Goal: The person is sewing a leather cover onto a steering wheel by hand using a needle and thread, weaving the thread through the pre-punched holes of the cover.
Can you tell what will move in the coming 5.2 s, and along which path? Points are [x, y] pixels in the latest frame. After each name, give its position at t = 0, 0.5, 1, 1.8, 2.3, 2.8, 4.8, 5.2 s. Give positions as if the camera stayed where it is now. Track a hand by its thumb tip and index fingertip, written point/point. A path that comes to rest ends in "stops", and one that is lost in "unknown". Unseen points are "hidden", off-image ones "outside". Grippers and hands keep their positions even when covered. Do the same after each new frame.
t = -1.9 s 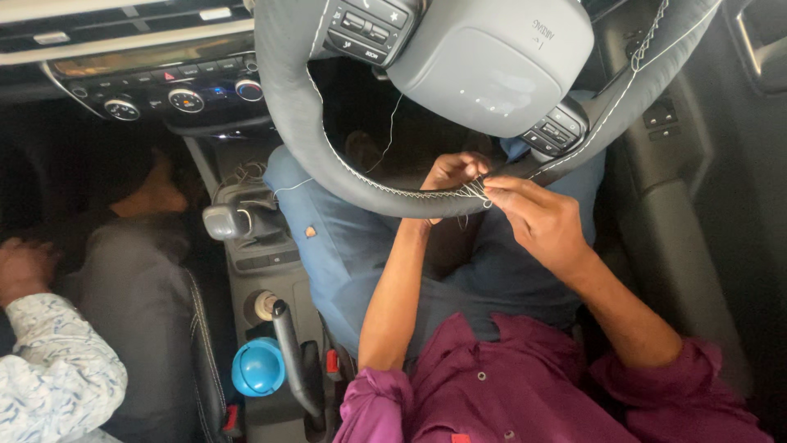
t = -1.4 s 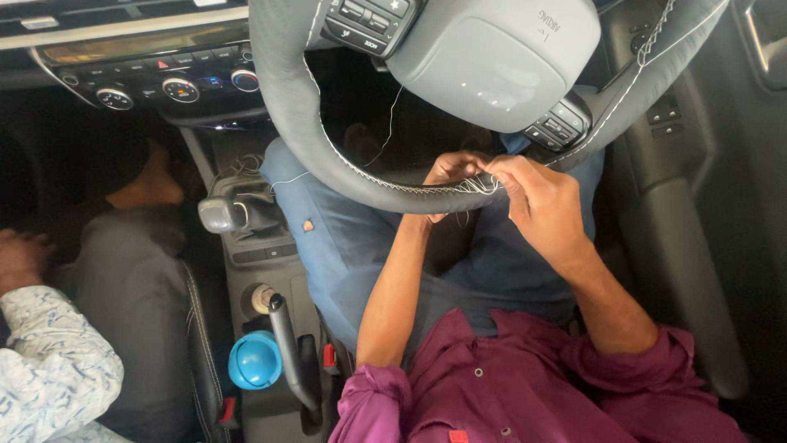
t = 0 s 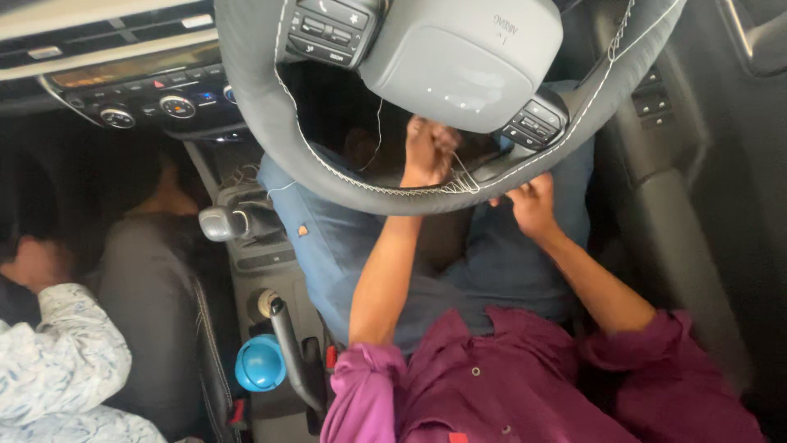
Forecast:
steering wheel with grey leather cover: [457, 52] [457, 52] [457, 52] [457, 52] [457, 52] [457, 52] [450, 48] [477, 65]
needle with white thread: [460, 165] [467, 168] [465, 171] [416, 139] [427, 148] [426, 168] [459, 246] [459, 246]
left hand: [436, 114]/[434, 123] [463, 134]/[457, 136] [448, 136]/[451, 138] [397, 122]/[393, 133] [407, 136]/[426, 114] [406, 162]/[425, 134] [351, 182]/[318, 157] [351, 159]/[329, 136]
right hand: [497, 181]/[492, 179] [453, 116]/[450, 106] [446, 129]/[447, 120] [437, 144]/[431, 137] [479, 208]/[471, 173] [433, 185]/[436, 171] outside [510, 199]/[500, 174]

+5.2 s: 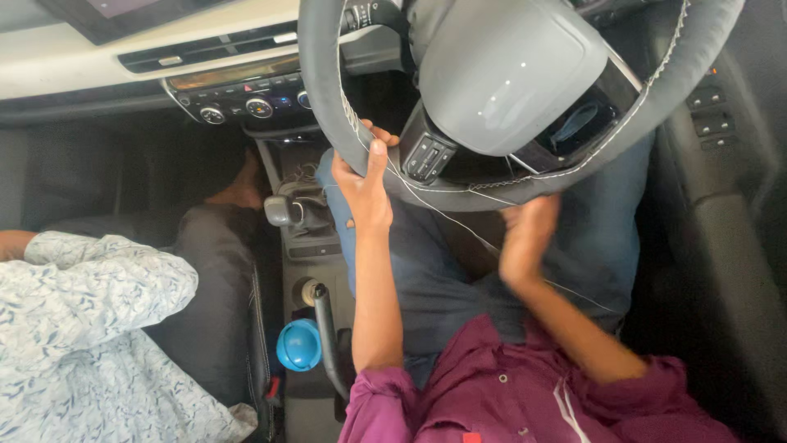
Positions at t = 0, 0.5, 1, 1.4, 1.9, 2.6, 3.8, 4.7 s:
steering wheel with grey leather cover: [510, 62] [516, 54] [515, 56] [518, 58] [527, 70] [525, 67] [506, 67] [510, 57]
needle with white thread: [480, 239] [459, 256] [580, 256] [477, 263] [589, 215] [661, 235] [527, 223] [448, 232]
left hand: [384, 141]/[368, 121] [393, 174]/[390, 141] [413, 187]/[404, 163] [417, 195]/[410, 164] [424, 201]/[407, 177] [403, 187]/[397, 150] [402, 212]/[396, 168] [402, 202]/[401, 166]
right hand: [541, 197]/[535, 174] [493, 325]/[470, 311] [578, 237]/[569, 233] [535, 264]/[500, 269] [678, 232]/[657, 241] [786, 284]/[782, 288] [450, 189]/[445, 185] [452, 240]/[450, 235]

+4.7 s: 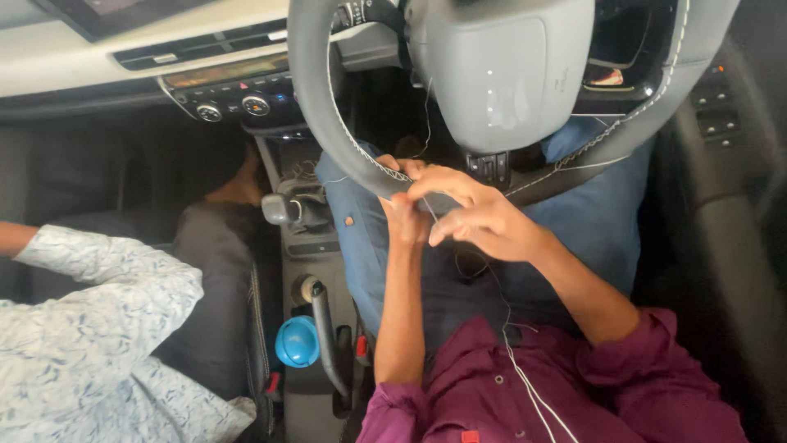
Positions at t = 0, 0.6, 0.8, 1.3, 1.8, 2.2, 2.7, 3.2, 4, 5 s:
steering wheel with grey leather cover: [507, 59] [510, 68] [510, 78] [515, 74] [472, 63] [474, 62] [485, 44] [474, 53] [488, 40] [479, 65]
needle with white thread: [449, 234] [469, 221] [476, 212] [490, 220] [451, 236] [484, 242] [487, 233] [487, 236] [492, 231] [528, 210]
left hand: [400, 203]/[398, 167] [404, 173]/[396, 175] [407, 180]/[394, 177] [406, 180]/[403, 177] [454, 178]/[452, 169] [471, 181]/[460, 165] [386, 188]/[364, 141] [350, 196]/[366, 170] [386, 150]/[375, 145] [538, 233]/[555, 253]
right hand: [454, 243]/[451, 238] [477, 206]/[491, 223] [513, 221]/[523, 235] [542, 230]/[533, 239] [487, 299]/[490, 299] [522, 271]/[520, 271] [738, 138]/[687, 111] [590, 174]/[560, 199] [748, 207]/[774, 166] outside/[766, 252]

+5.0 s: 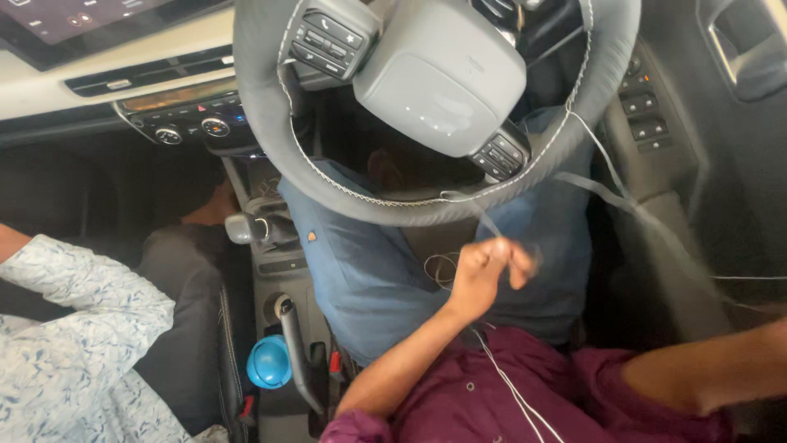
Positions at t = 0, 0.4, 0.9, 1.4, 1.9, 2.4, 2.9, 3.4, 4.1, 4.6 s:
steering wheel with grey leather cover: [439, 71] [439, 71] [439, 71] [439, 71] [439, 71] [439, 71] [439, 71] [428, 85] stops
needle with white thread: [482, 228] [443, 265] [434, 261] [432, 238] [432, 217] [422, 213] [422, 209] [414, 196] [421, 199] [398, 184]
left hand: [505, 240]/[523, 257] [423, 279]/[422, 287] [372, 215]/[382, 217] [425, 171]/[432, 169] [435, 192]/[443, 189] [433, 166]/[436, 169] [422, 168]/[444, 183] [410, 205]/[438, 191] [424, 191]/[444, 190] [415, 232]/[428, 192]
right hand: [726, 257]/[704, 249] [595, 412]/[594, 433] [526, 334]/[529, 352] [467, 227]/[466, 217] [448, 218]/[454, 218] [445, 206]/[449, 187] [453, 187]/[443, 177] [445, 187]/[443, 180] [447, 205]/[441, 192] [435, 181]/[429, 171]

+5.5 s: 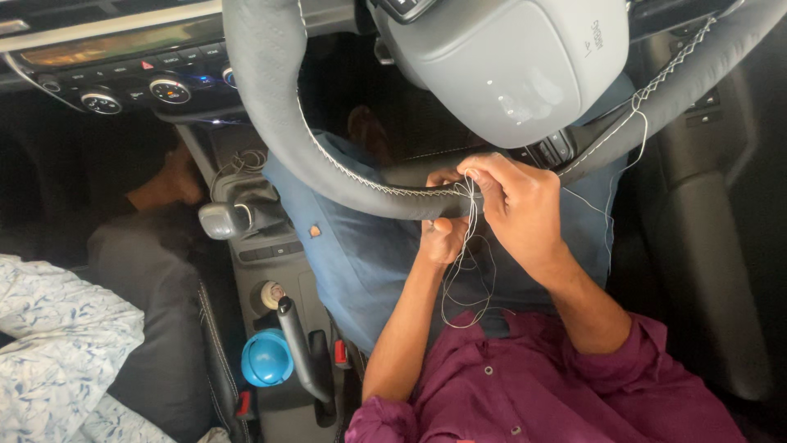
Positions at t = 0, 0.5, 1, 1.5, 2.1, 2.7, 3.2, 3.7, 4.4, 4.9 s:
left hand: [438, 226]/[452, 178] [440, 225]/[455, 174] [441, 223]/[453, 173] [442, 223]/[447, 173] [436, 226]/[444, 176] [424, 235]/[448, 177] [428, 237]/[451, 177] [385, 228]/[437, 175] [448, 167]/[461, 170] [463, 172]/[459, 176]
right hand: [473, 166]/[470, 162] [471, 162]/[466, 160] [483, 177]/[472, 173] [484, 186]/[472, 175] [481, 191]/[480, 183] [487, 199]/[482, 186] [491, 206]/[484, 192] [494, 205]/[489, 196] [487, 183]/[487, 177] [476, 192]/[472, 177]

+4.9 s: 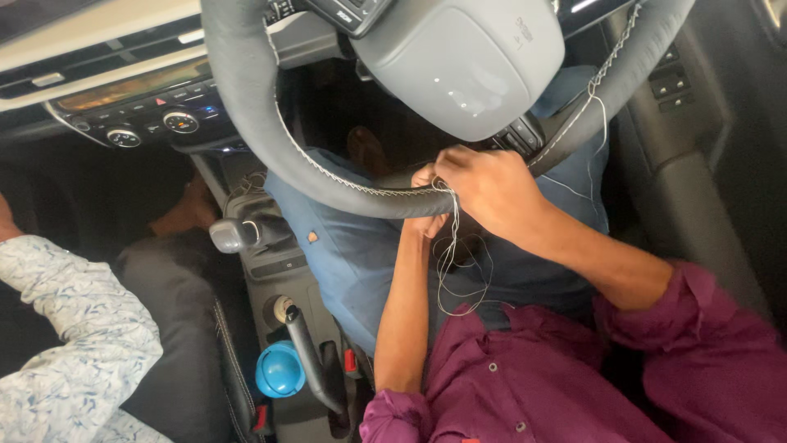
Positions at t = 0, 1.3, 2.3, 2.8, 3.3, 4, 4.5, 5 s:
needle with white thread: [453, 207] [452, 201] [449, 193] [443, 187] [432, 172] [442, 172] [431, 150] [408, 158]
left hand: [447, 173]/[443, 177] [451, 177]/[450, 175] [419, 128]/[423, 138] [386, 105]/[382, 122] [384, 105]/[380, 126] [445, 139]/[438, 150] [414, 110]/[410, 127] [387, 154]/[402, 126]
right hand: [449, 183]/[443, 169] [459, 185]/[451, 178] [433, 139]/[432, 135] [417, 152]/[415, 145] [416, 154]/[414, 146] [442, 121]/[445, 107] [453, 203]/[444, 168] [423, 169]/[422, 138]

